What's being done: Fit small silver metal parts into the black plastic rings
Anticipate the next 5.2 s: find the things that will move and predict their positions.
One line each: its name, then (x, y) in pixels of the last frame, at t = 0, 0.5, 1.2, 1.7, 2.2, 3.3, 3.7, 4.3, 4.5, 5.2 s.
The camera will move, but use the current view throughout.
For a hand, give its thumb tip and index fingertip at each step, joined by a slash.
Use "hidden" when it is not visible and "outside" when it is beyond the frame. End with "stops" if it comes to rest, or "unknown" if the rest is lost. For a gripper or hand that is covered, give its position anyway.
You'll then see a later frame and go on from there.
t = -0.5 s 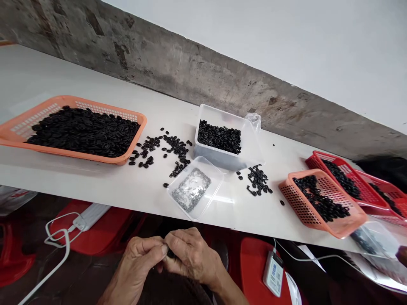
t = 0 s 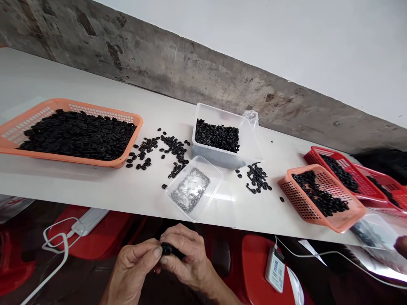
left hand: (162, 247)/(161, 269) (159, 250)/(162, 251) (158, 261)/(164, 244) (161, 260)/(165, 242) (160, 260)/(171, 243) (165, 256)/(168, 242) (169, 265)/(159, 268) (157, 248)/(166, 264) (160, 241)/(170, 240) (156, 243)/(153, 277)
right hand: (159, 261)/(158, 246) (165, 248)/(168, 260) (167, 252)/(174, 264) (165, 252)/(170, 262) (167, 255)/(176, 265) (171, 249)/(173, 260) (169, 249)/(166, 255) (167, 256)/(176, 268) (168, 246)/(175, 260) (164, 264)/(167, 254)

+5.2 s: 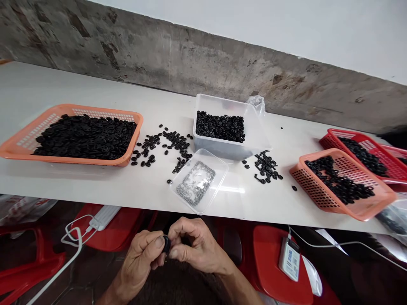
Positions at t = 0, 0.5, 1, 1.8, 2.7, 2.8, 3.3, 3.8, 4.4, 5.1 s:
black plastic ring assembly: (167, 244) (170, 249) (171, 251) (166, 246) (163, 245) (164, 245) (165, 248) (164, 250) stops
left hand: (162, 236)/(162, 268) (166, 240)/(161, 271) (167, 246)/(165, 275) (160, 239)/(164, 268) (161, 251)/(159, 235) (162, 252)/(160, 237) (167, 251)/(160, 240) (169, 254)/(158, 244) (160, 255)/(156, 244) (162, 252)/(159, 242)
right hand: (168, 256)/(172, 246) (165, 267)/(175, 249) (161, 271)/(177, 254) (164, 254)/(164, 241) (164, 256)/(164, 239) (167, 253)/(164, 240) (173, 251)/(166, 246) (172, 244)/(171, 250) (169, 247)/(166, 253) (172, 251)/(165, 253)

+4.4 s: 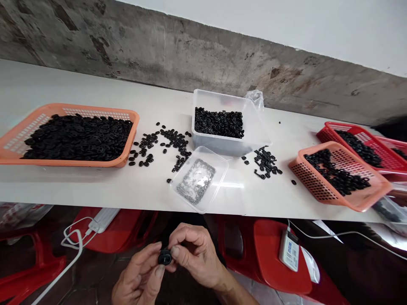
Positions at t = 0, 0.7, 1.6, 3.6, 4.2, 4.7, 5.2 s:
left hand: (163, 258)/(159, 246) (164, 255)/(161, 245) (164, 249)/(163, 252) (181, 228)/(184, 219) (155, 165)/(158, 162) (163, 157)/(162, 153) (167, 163)/(168, 161)
right hand: (172, 250)/(169, 256) (175, 255)/(168, 256) (165, 264)/(162, 248) (253, 173)/(249, 178) (198, 188)/(195, 191) (196, 181)/(191, 181) (192, 186)/(189, 185)

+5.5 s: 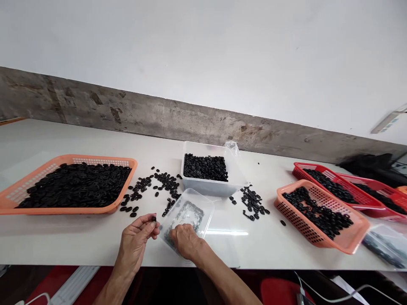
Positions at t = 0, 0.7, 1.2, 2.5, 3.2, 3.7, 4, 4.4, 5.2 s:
black plastic ring: (153, 219) (168, 228) (167, 230) (172, 233) (178, 233) (174, 227) (173, 224) (172, 227) (178, 234)
left hand: (157, 220)/(156, 216) (171, 229)/(170, 226) (171, 230)/(169, 224) (175, 233)/(173, 231) (179, 230)/(178, 230) (175, 222)/(175, 221) (174, 220)/(174, 222) (174, 223)/(173, 224) (178, 233)/(178, 233)
right hand: (179, 237)/(175, 237) (185, 226)/(177, 225) (187, 229)/(181, 225) (183, 226)/(182, 230) (181, 229)/(178, 229) (186, 218)/(188, 215) (182, 232)/(183, 228) (181, 225)/(181, 229) (183, 226)/(180, 231)

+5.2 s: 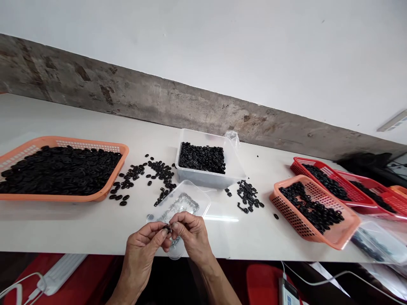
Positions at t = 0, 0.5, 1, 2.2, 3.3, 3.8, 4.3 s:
black plastic ring: (167, 229) (167, 231) (164, 233) (158, 240) (116, 236) (100, 236) (98, 234)
small silver metal part: (170, 227) (168, 230) (166, 232) (160, 239) hidden hidden hidden
left hand: (168, 227)/(168, 226) (168, 230)/(168, 229) (167, 234)/(166, 229) (159, 241)/(161, 239) (115, 236)/(116, 235) (103, 237)/(101, 235) (99, 235)/(98, 232)
right hand: (173, 221)/(170, 226) (169, 225)/(167, 233) (169, 232)/(166, 231) (163, 237)/(161, 246) (151, 183)/(152, 182) (140, 187)/(141, 182) (124, 199)/(124, 195)

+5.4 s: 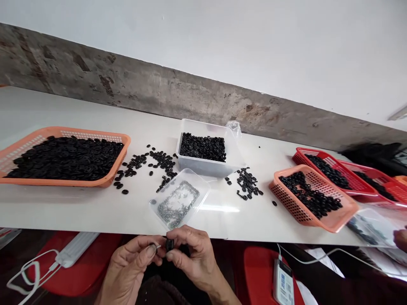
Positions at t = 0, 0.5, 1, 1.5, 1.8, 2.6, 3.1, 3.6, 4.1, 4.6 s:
black plastic ring: (156, 247) (165, 251) (161, 252) (163, 252) (162, 252) (163, 244) (163, 249) (162, 251) stops
black oval plastic cap: (170, 245) (172, 252) (167, 253) (167, 253) (166, 252) (166, 245) (167, 251) (165, 252) stops
left hand: (159, 245)/(160, 240) (167, 251)/(165, 252) (163, 251)/(163, 254) (164, 252)/(163, 260) (165, 252)/(166, 258) (164, 241)/(168, 244) (164, 244)/(161, 270) (162, 246)/(161, 273) (160, 248)/(158, 274) (159, 250)/(157, 277)
right hand: (168, 252)/(165, 238) (174, 262)/(166, 245) (168, 260)/(161, 244) (166, 260)/(159, 246) (166, 258)/(157, 243) (160, 250)/(156, 233) (156, 267)/(158, 238) (155, 268)/(155, 242) (154, 269)/(154, 245) (155, 266)/(154, 248)

